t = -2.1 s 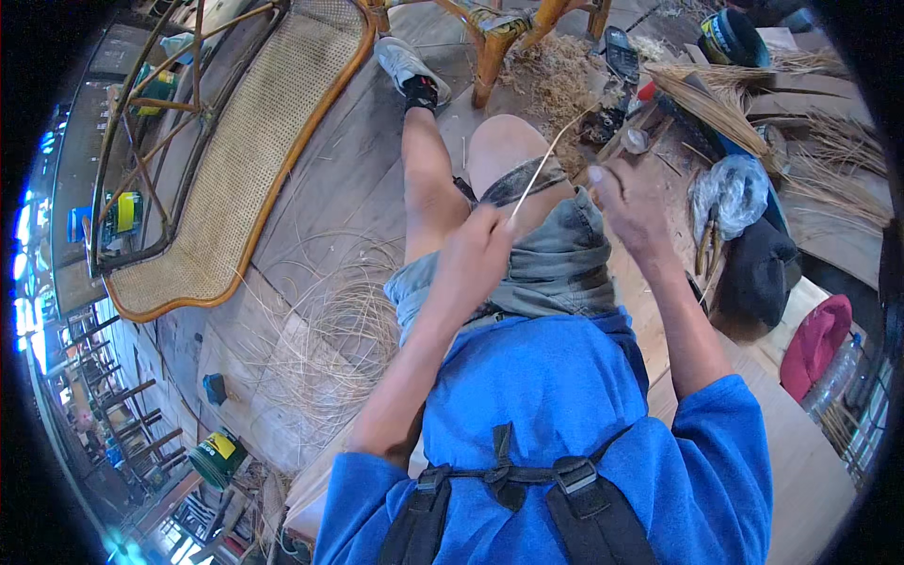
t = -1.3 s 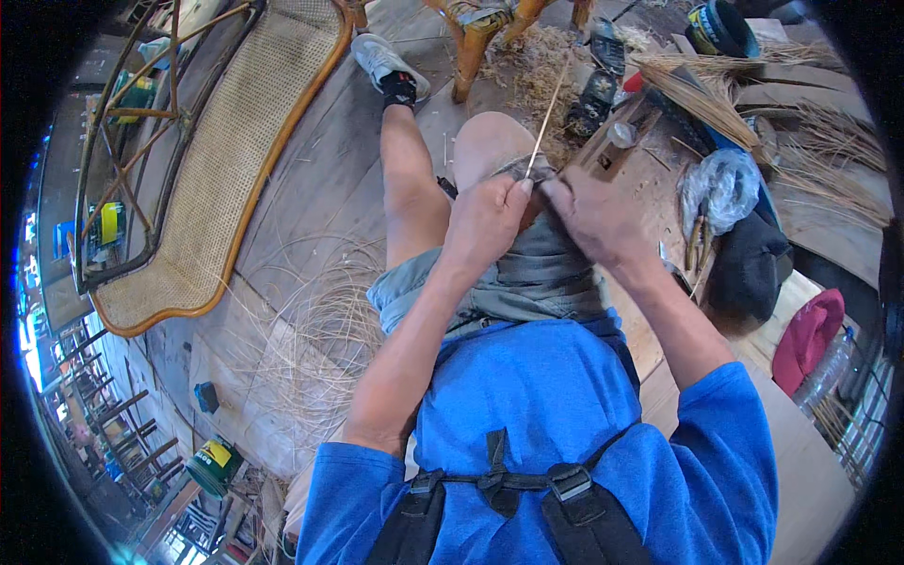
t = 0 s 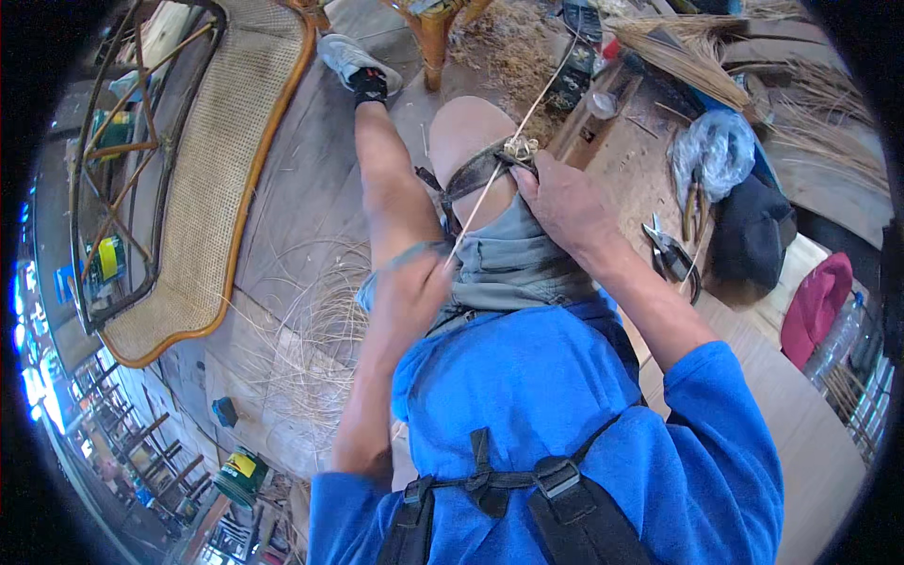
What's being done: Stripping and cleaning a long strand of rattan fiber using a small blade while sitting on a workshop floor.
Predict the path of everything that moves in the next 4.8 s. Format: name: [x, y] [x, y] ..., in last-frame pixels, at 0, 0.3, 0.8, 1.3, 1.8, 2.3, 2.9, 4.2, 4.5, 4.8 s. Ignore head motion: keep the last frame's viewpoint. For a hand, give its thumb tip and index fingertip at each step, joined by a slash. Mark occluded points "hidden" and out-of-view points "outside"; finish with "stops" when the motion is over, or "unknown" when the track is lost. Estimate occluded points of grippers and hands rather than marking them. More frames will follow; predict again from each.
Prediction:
long thin rattan strand: [480, 201] [493, 255] [512, 158] [454, 245] [499, 171] [462, 239] [491, 200] [476, 235] [451, 250] [513, 135]
small dark knife: [518, 162] [542, 155] [525, 171] [517, 166] [514, 169] [553, 132] [533, 144] [524, 164] [511, 166] [512, 168]
left hand: [449, 269]/[436, 281] [407, 407]/[399, 422] [492, 207]/[481, 224] [365, 419]/[357, 423] [487, 200]/[471, 217] [405, 351]/[405, 371] [452, 285]/[442, 305] [434, 323]/[425, 337] [388, 383]/[376, 385] [492, 180]/[471, 199]
right hand: [526, 175]/[547, 178] [546, 156]/[562, 167] [522, 180]/[542, 178] [518, 174]/[535, 172] [521, 181]/[540, 184] [561, 144]/[556, 166] [541, 149]/[556, 163] [524, 170]/[547, 174] [512, 175]/[537, 177] [514, 178]/[536, 177]

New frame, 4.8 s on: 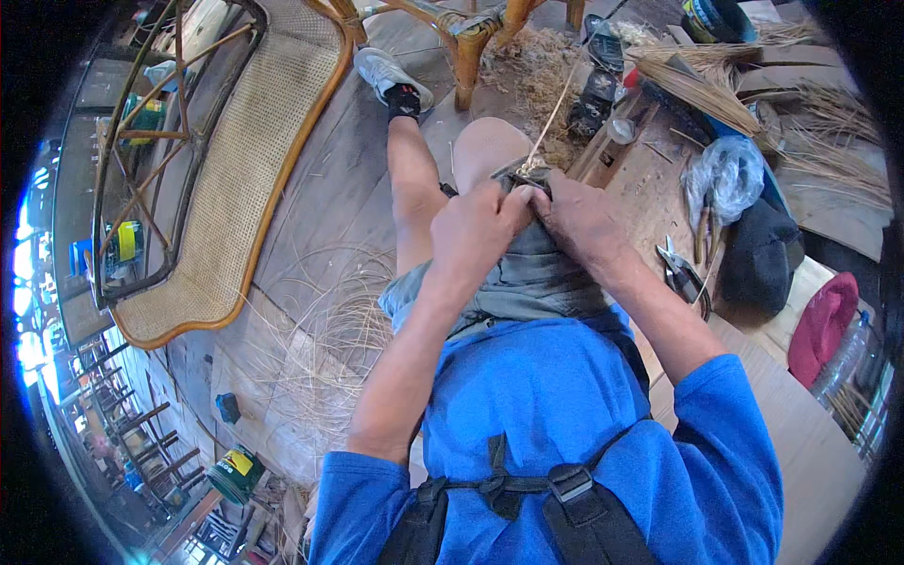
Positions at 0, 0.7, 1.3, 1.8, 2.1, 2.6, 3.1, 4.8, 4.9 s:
long thin rattan strand: [534, 153] [480, 264] [502, 260] [499, 244] [428, 286] [505, 236] hidden [461, 207] [468, 212]
small dark knife: [533, 184] [542, 178] [545, 179] [544, 180] [579, 157] [548, 181] [600, 189] [487, 287] [509, 296]
left hand: [514, 192]/[493, 211] [405, 400]/[397, 400] [528, 196]/[513, 216] [460, 315]/[446, 331] [417, 341]/[407, 356] [475, 298]/[461, 313] [467, 292]/[468, 282] [446, 282]/[449, 276] [444, 298]/[448, 294]
right hand: [534, 193]/[555, 193] [542, 186]/[563, 189] [546, 186]/[564, 189] [545, 188]/[563, 194] [579, 169]/[582, 173] [548, 190]/[569, 192] [591, 197]/[586, 198] [455, 264]/[454, 261] [452, 269]/[455, 268]

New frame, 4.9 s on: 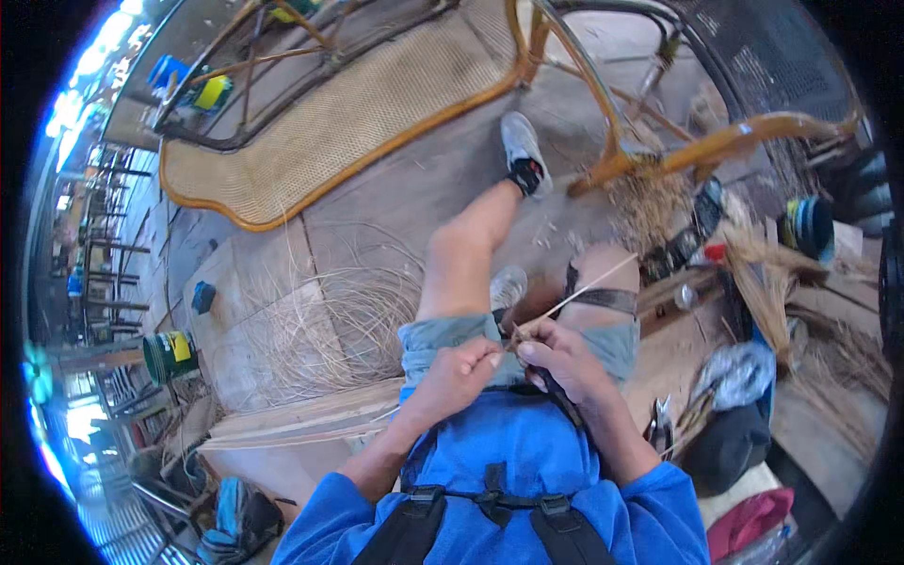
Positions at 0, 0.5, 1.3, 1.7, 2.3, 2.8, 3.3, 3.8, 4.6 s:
long thin rattan strand: [558, 307] [516, 365] [540, 290] [513, 356] [518, 306] [554, 311] [519, 372] [419, 286] [496, 263]
small dark knife: [551, 387] [627, 356] [507, 336] [563, 334] [555, 352] [548, 366] [618, 373] [592, 339] [535, 372]
left hand: [498, 358]/[500, 356] [448, 402]/[449, 399] [494, 338]/[495, 343] [463, 382]/[464, 390] [478, 342]/[480, 339] [518, 335]/[521, 329] [480, 380]/[489, 375] [526, 270]/[524, 261] [499, 327]/[518, 360]
right hand: [523, 343]/[521, 342] [623, 302]/[618, 305] [497, 347]/[501, 337] [559, 333]/[554, 332] [553, 346]/[553, 328] [533, 337]/[531, 333] [623, 315]/[618, 319] [594, 278]/[573, 296] [514, 318]/[508, 330]

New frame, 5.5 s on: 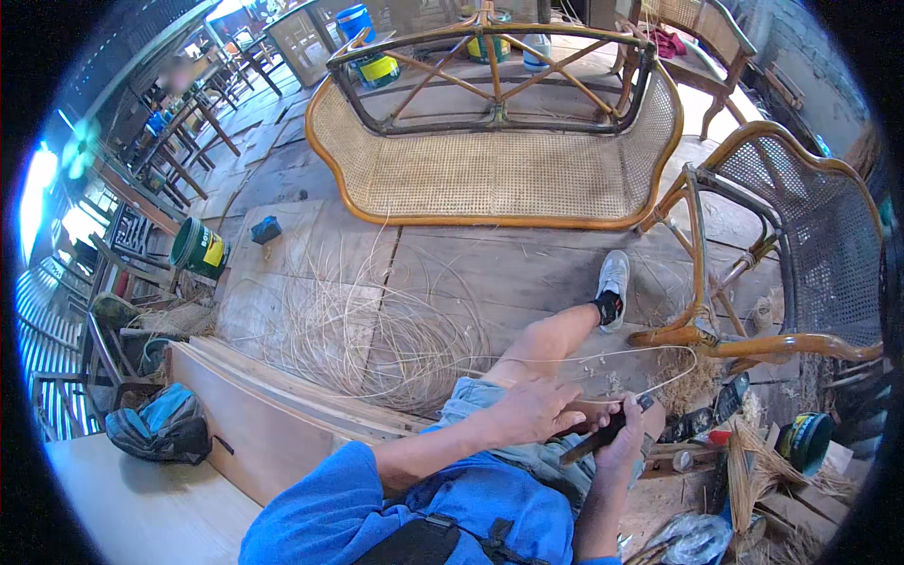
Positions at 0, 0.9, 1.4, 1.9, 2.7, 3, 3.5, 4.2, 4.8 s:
long thin rattan strand: [650, 391] [533, 413] [473, 418] [510, 428] [574, 457] [557, 471] [570, 475] [585, 475] [592, 471]
small dark knife: [600, 436] [692, 464] [719, 470] [637, 485] [616, 492] [613, 484] [607, 492] [610, 492] [621, 488]
left hand: [576, 411]/[572, 397] [410, 317]/[405, 317] [605, 415]/[604, 419] [611, 466]/[635, 460] [667, 400]/[664, 385] [669, 383]/[652, 379] [673, 396]/[641, 402] [675, 410]/[655, 413] [676, 396]/[666, 387]

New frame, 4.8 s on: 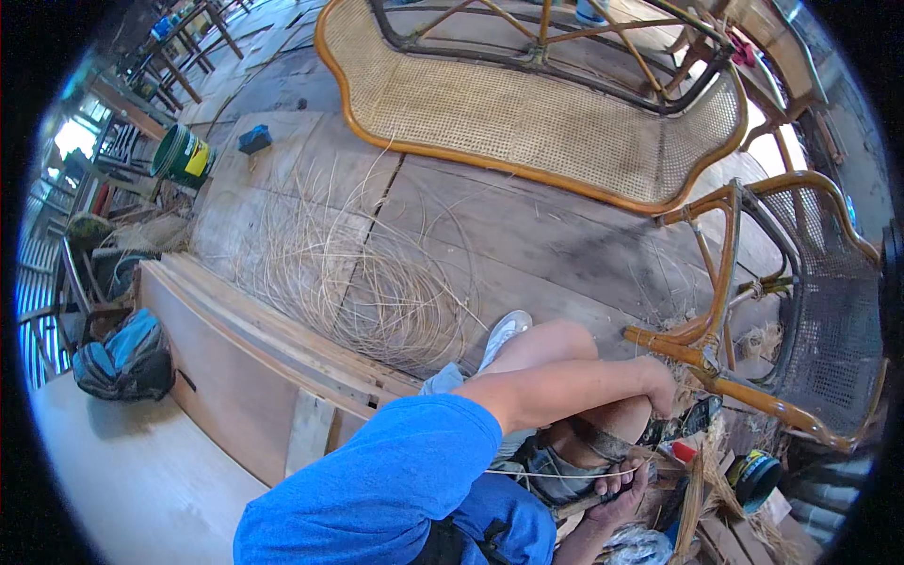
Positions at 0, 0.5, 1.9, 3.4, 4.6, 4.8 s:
long thin rattan strand: [565, 476] [571, 467] [560, 461] stops
left hand: [663, 419]/[655, 404] [639, 412]/[644, 404] [637, 428]/[639, 415] [643, 424]/[644, 418] stops

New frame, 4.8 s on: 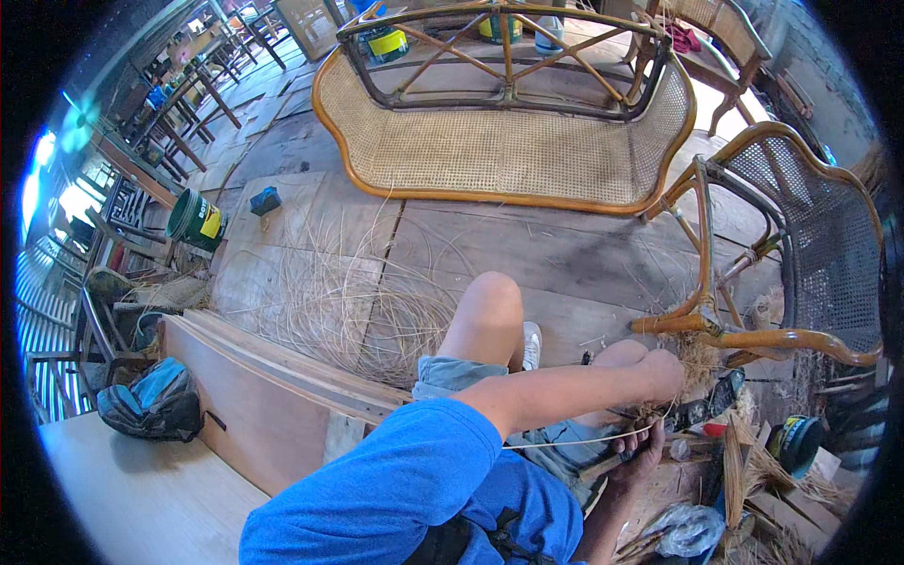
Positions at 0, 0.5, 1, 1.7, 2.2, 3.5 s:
long thin rattan strand: [579, 442] [577, 442] [568, 451] [572, 479] [587, 434] [615, 397]
small dark knife: [610, 462] [612, 462] [610, 467] [679, 495] [673, 461] [627, 404]
left hand: [664, 391]/[662, 389] [665, 391]/[662, 389] [671, 398]/[657, 391] [637, 362]/[645, 348] [617, 366]/[622, 340] [575, 407]/[557, 421]
right hand: [664, 421]/[652, 424] [666, 420]/[653, 426] [665, 433]/[652, 439] [732, 481]/[720, 480] [714, 438]/[706, 441] [626, 414]/[633, 418]

